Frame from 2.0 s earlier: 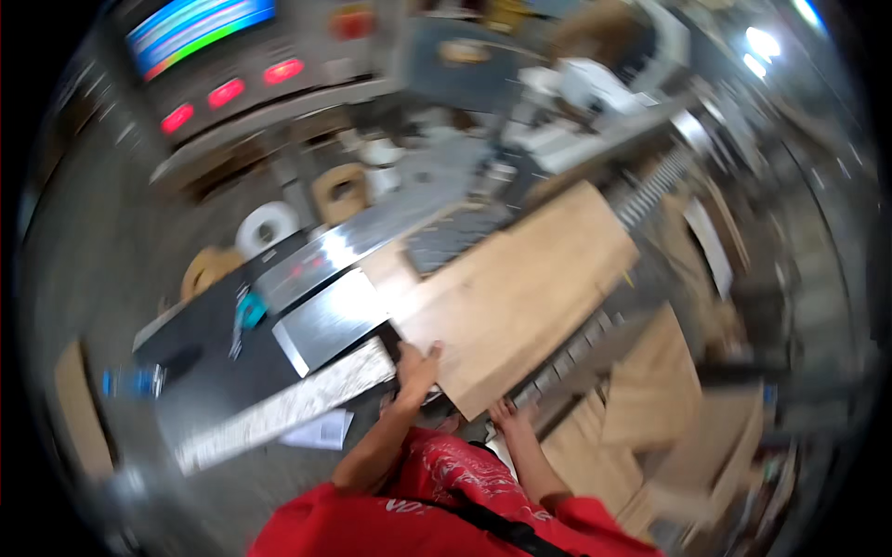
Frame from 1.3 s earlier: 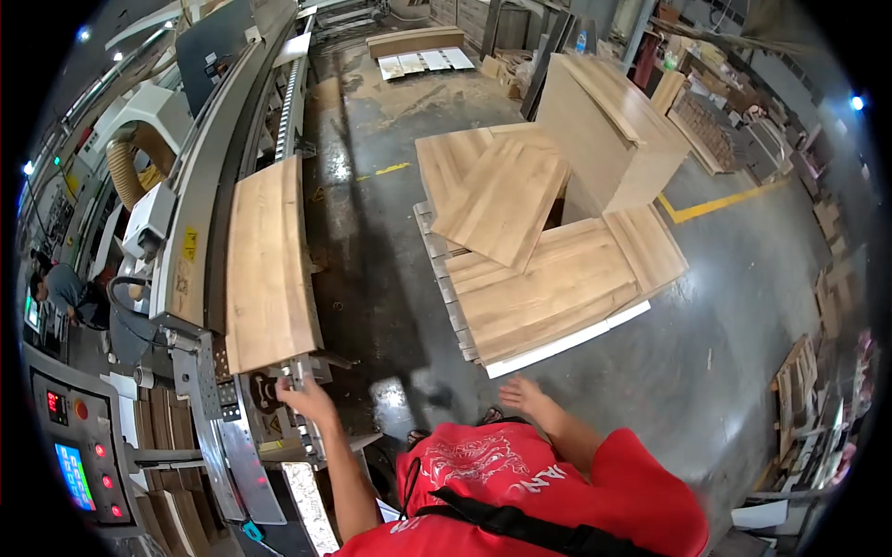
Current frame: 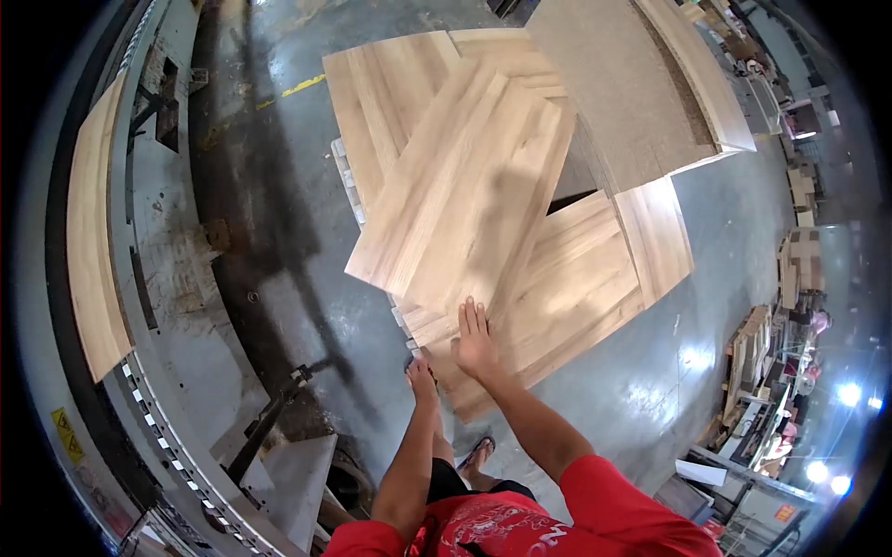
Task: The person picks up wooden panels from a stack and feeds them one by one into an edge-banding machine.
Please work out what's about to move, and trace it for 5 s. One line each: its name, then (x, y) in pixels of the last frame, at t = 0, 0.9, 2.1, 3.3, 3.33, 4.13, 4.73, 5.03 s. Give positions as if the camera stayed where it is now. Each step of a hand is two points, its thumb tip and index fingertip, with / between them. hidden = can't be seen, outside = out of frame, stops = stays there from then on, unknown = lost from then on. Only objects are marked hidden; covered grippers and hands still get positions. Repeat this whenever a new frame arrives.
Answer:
wooden panel: (467, 192) (469, 481) outside outside outside (167, 471) (208, 505) (188, 451)
left hand: (417, 356)/(425, 354) (382, 463)/(391, 462) outside outside outside (218, 511)/(223, 505) (277, 546)/(285, 541) (241, 513)/(258, 519)
right hand: (457, 338)/(468, 306) (526, 307)/(508, 310) outside/(353, 556) (324, 544)/(327, 532) (319, 544)/(322, 529) (244, 480)/(258, 458) (269, 394)/(274, 389) (320, 425)/(316, 434)

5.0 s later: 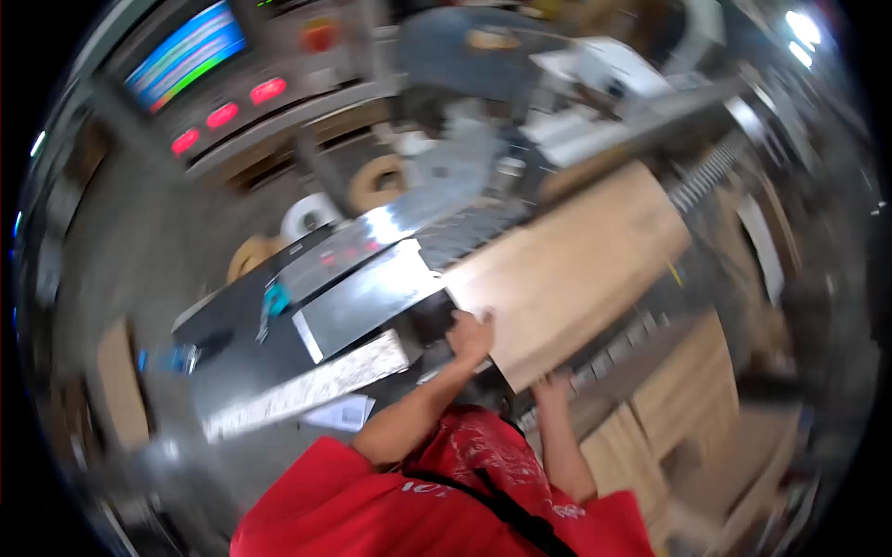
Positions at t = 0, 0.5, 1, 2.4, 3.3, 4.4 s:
wooden panel: (569, 272) (698, 134) stops
wooden panel: (623, 466) (623, 466) (623, 466) (615, 463) (611, 486) (368, 395)
left hand: (487, 309)/(457, 317) (518, 294)/(509, 276) (518, 445)/(517, 429) (520, 456)/(512, 446) (523, 438)/(506, 437) (301, 465)/(311, 471)
right hand: (569, 373)/(546, 367) (539, 448)/(545, 448) (539, 498)/(529, 497) (579, 485)/(570, 482) (575, 511)/(570, 509) (455, 408)/(449, 411)

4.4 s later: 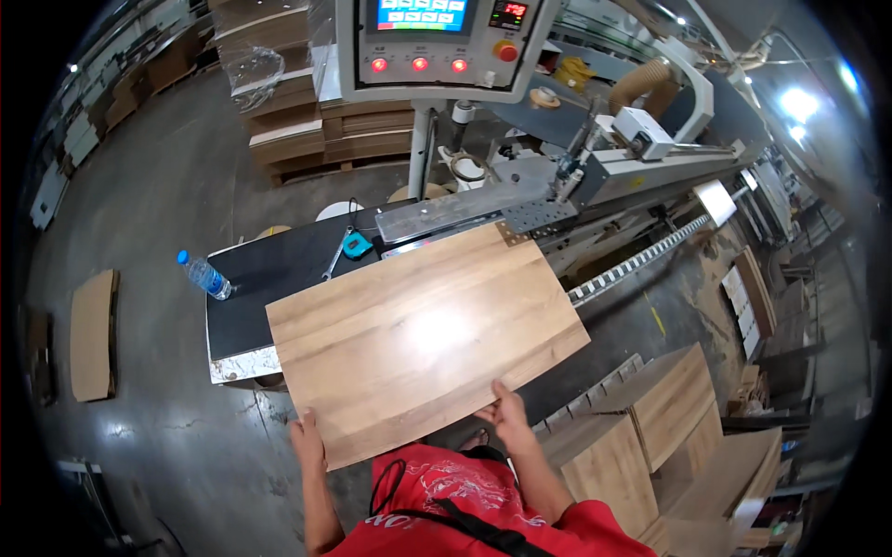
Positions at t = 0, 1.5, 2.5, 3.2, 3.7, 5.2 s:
wooden panel: (425, 341) (507, 289) (575, 267) (652, 248) stops
tall stack of wooden panels: (725, 494) (725, 494) (725, 494) (725, 494) (725, 494) (702, 505)
left hand: (305, 410)/(310, 422) (397, 357)/(397, 362) (518, 286)/(491, 289) (599, 442)/(607, 424) (595, 534)/(598, 531) (675, 489)/(672, 486)
right hand: (495, 382)/(484, 387) (577, 317)/(577, 323) (590, 347)/(571, 348) (442, 536)/(435, 536) outside (669, 536)/(676, 533)

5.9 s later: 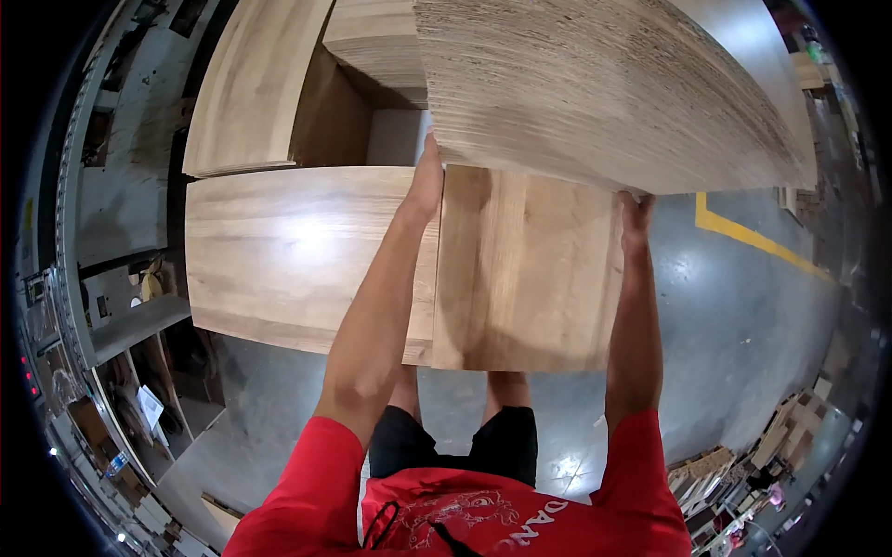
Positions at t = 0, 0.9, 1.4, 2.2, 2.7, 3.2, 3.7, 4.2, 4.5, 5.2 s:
tall stack of wooden panels: (606, 91) (602, 116) (564, 143) (536, 219) (616, 122) stops
wooden panel: (753, 49) (664, 62) (582, 90) (465, 233) (408, 309) (368, 295) (161, 419) (123, 425) (110, 415) (98, 388)
left hand: (438, 127)/(453, 117) (431, 158)/(449, 150) (402, 214)/(418, 202) (290, 279)/(312, 264) (243, 383)/(247, 343) (243, 400)/(254, 372) (132, 417)/(140, 420) (148, 469)/(155, 467) (151, 476)/(158, 475) (138, 451)/(148, 451)
right hand: (625, 192)/(644, 174) (622, 215)/(650, 200) (598, 270)/(613, 255) (466, 377)/(497, 370) (515, 449)/(532, 446) (377, 478)/(384, 470) (338, 534)/(328, 492) (145, 421)/(142, 403) (107, 367)/(114, 361) (93, 349)/(103, 337)

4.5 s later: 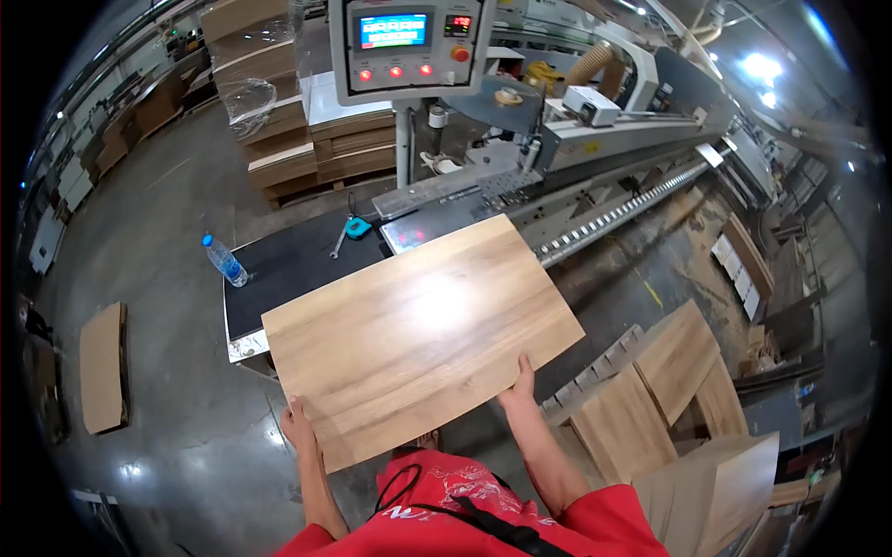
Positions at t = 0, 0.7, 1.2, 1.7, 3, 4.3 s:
wooden panel: (421, 338) (414, 292) (445, 277) (476, 259) (554, 221) (678, 169)
left hand: (294, 397)/(304, 409) (303, 350)/(299, 362) (323, 334)/(321, 341) (365, 313)/(362, 321) (518, 249)/(502, 256) (693, 455)/(683, 429)
right hand: (526, 353)/(509, 347) (497, 298)/(499, 308) (521, 283)/(521, 295) (551, 266)/(548, 275) (589, 293)/(579, 298) (652, 466)/(666, 450)

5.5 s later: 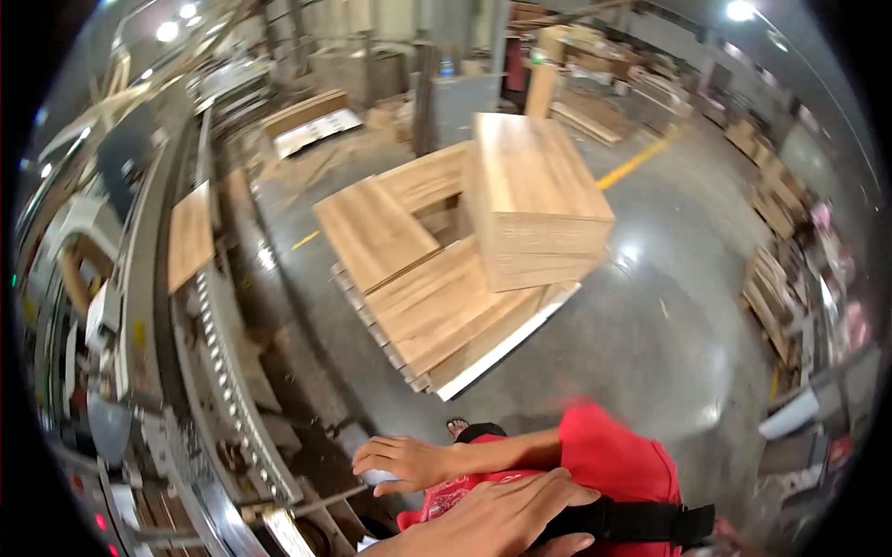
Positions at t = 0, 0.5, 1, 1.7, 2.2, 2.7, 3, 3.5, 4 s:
wooden panel: (538, 167) (543, 161) (550, 149) (380, 285) outside outside outside (216, 524) (177, 484)
left hand: (576, 549)/(576, 509) (423, 356)/(424, 362) (463, 269)/(473, 278) (318, 410)/(326, 416) outside outside outside outside outside
right hand: (379, 490)/(363, 467) (545, 245)/(559, 216) (504, 267)/(504, 251) (514, 289)/(488, 293) (357, 416)/(351, 434) (305, 479)/(310, 486) (299, 486)/(309, 484) (279, 474)/(297, 465) (260, 430)/(270, 433)

